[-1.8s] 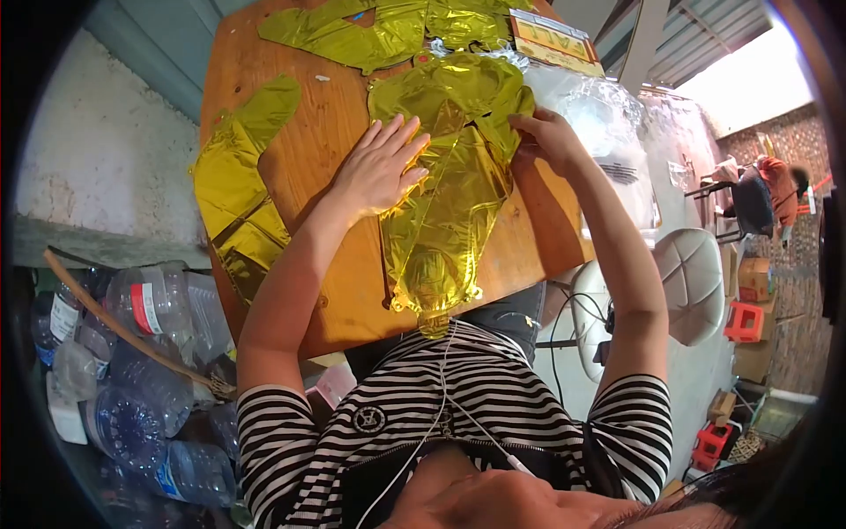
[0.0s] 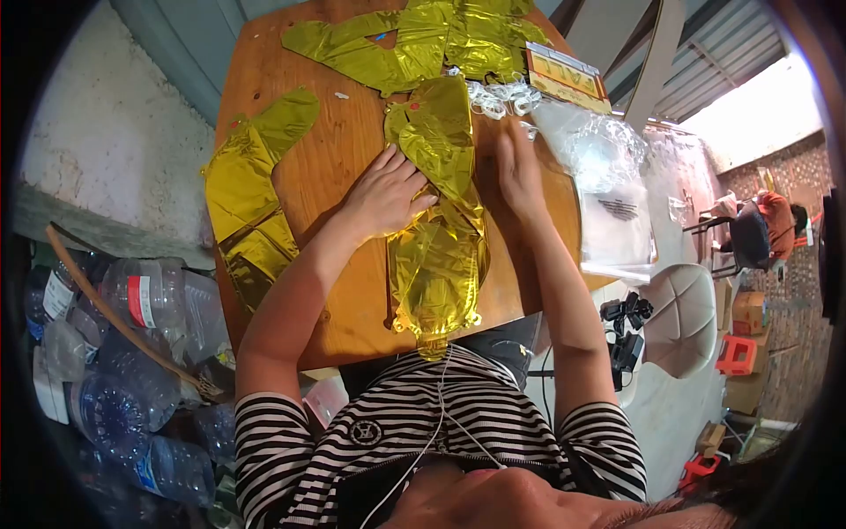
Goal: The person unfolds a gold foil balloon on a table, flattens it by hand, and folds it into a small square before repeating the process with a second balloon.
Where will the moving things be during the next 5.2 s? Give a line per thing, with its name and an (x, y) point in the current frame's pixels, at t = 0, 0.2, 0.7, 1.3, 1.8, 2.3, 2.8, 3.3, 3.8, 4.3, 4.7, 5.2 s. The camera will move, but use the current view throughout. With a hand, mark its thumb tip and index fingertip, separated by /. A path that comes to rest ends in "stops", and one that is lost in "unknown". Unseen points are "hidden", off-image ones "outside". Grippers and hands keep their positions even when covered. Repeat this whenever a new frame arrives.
left hand: (434, 197)/(426, 170) (427, 197)/(424, 170) (423, 199)/(422, 169) (413, 179)/(413, 155) (410, 179)/(413, 161) (410, 180)/(410, 161) (383, 193)/(386, 178) (382, 179)/(386, 158) (385, 181)/(389, 157) (383, 183)/(390, 159) (390, 188)/(400, 159) (394, 193)/(402, 159)
right hand: (498, 135)/(507, 112) (453, 172)/(459, 137) (437, 188)/(436, 150) (446, 208)/(445, 169) (459, 177)/(458, 141) (449, 153)/(447, 120) (451, 170)/(448, 135) (444, 187)/(440, 148) (429, 274)/(413, 238) (429, 274)/(418, 240) (429, 272)/(421, 242) (425, 304)/(404, 275)

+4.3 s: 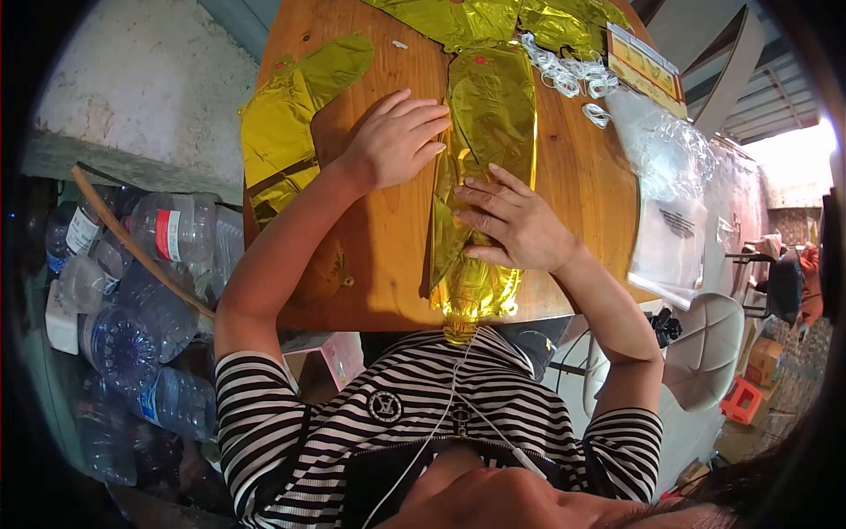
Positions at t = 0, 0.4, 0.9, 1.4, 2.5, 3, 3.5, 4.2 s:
left hand: (435, 145)/(445, 120) (442, 152)/(458, 121) (445, 158)/(460, 121) (436, 156)/(457, 121) (441, 163)/(458, 126) stops
right hand: (469, 255)/(463, 214) (470, 252)/(467, 218) (459, 286)/(442, 251) (449, 312)/(425, 271) (437, 332)/(417, 289) (438, 303)/(421, 256) (509, 235)/(536, 183) (494, 234)/(510, 184)

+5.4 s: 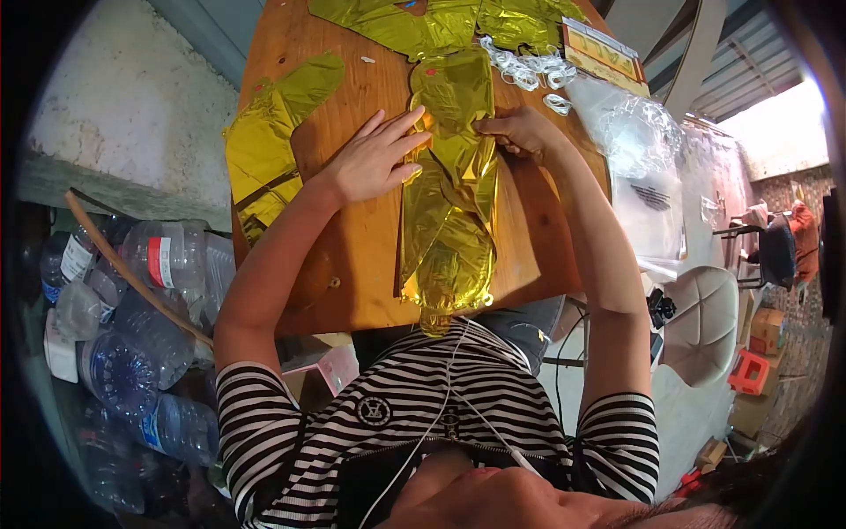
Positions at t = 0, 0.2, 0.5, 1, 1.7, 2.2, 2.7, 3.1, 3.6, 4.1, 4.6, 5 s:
gold foil balloon: (451, 183) (454, 195) (457, 197) (456, 199) (453, 192) (453, 192) (454, 192) (452, 192) (453, 193) (454, 194) (453, 195) (457, 202)
left hand: (409, 166)/(427, 134) (411, 186)/(424, 150) (418, 190)/(428, 147) (418, 190)/(428, 150) (416, 188)/(424, 149) (417, 185)/(430, 149) stops
right hand: (475, 123)/(487, 135) (470, 136)/(480, 147) (471, 134)/(480, 96) (471, 200)/(467, 152) (466, 167)/(469, 123) (466, 169)/(469, 122) (468, 122)/(465, 87) (462, 119)/(462, 83) (446, 102)/(454, 67) (440, 127)/(444, 87) (472, 228)/(469, 175) unknown

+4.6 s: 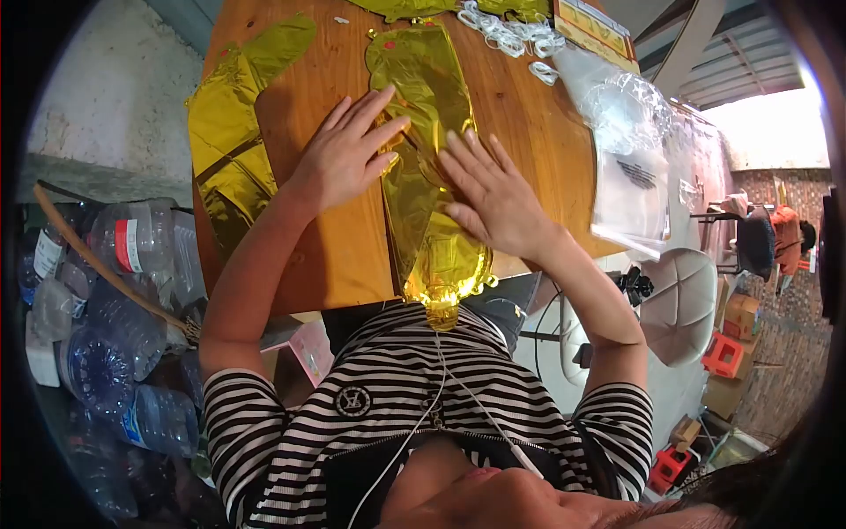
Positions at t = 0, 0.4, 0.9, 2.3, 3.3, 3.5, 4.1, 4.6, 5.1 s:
left hand: (390, 154)/(405, 119) (392, 152)/(406, 118) (389, 155)/(403, 121) (374, 73)/(364, 92) (403, 110)/(401, 103) (403, 104)/(399, 99) (399, 94)/(406, 80) (403, 94)/(427, 73) (414, 97)/(430, 73)

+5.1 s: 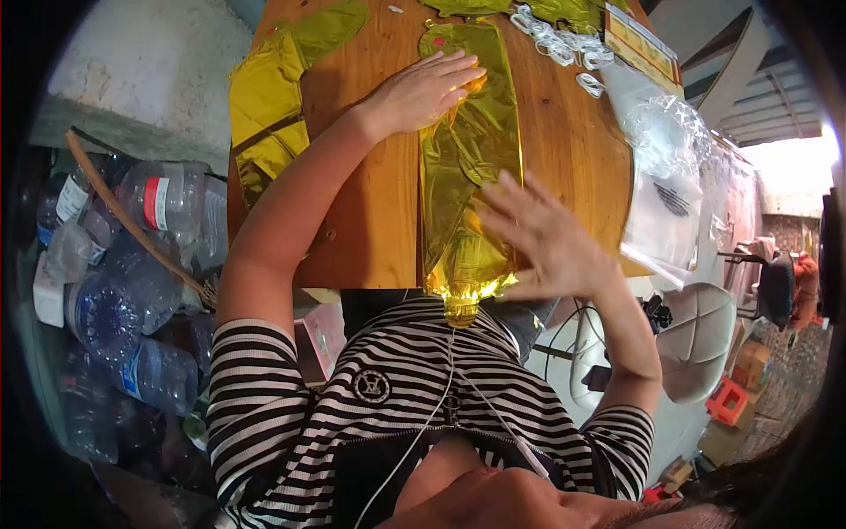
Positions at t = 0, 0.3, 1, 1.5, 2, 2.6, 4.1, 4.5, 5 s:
gold foil balloon: (472, 159) (471, 161) (470, 184) (468, 196) (464, 219) (469, 171) (479, 126) stops
left hand: (461, 92)/(479, 71) (470, 116)/(479, 73) (470, 144)/(486, 100) (470, 158)/(486, 113) (468, 172)/(488, 125) (466, 176)/(486, 127) (450, 166)/(470, 122) (447, 161)/(466, 132) (443, 157)/(467, 128)
right hand: (498, 268)/(482, 205) (503, 275)/(470, 251) (492, 321)/(462, 293) (504, 282)/(466, 270) (495, 294)/(450, 281) (522, 294)/(474, 253) (518, 194)/(564, 138) (507, 189)/(513, 170) (502, 184)/(505, 175)

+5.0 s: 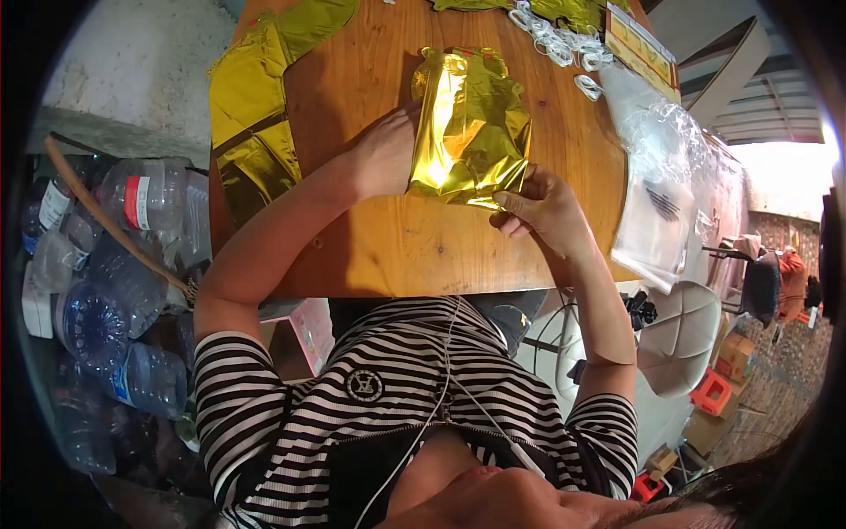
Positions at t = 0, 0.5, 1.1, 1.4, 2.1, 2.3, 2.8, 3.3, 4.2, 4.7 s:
gold foil balloon: (471, 130) (471, 127) (466, 135) (466, 134) (451, 133) (452, 132) (451, 135) (441, 139) stops
left hand: (435, 160)/(460, 130) (428, 105)/(434, 83) (420, 185)/(404, 192) (425, 187)/(409, 193) (413, 190)/(393, 170) (409, 195)/(380, 159) (406, 192)/(384, 158) (454, 217)/(474, 171) (455, 231)/(477, 177) (457, 230)/(475, 174)
right hand: (497, 192)/(499, 181) (495, 193)/(496, 185) (495, 193)/(495, 184) (495, 191)/(496, 183) (489, 191)/(497, 172) (490, 193)/(498, 174) (488, 200)/(500, 168) (492, 192)/(499, 179) (502, 182)/(515, 162) (496, 165)/(495, 151)

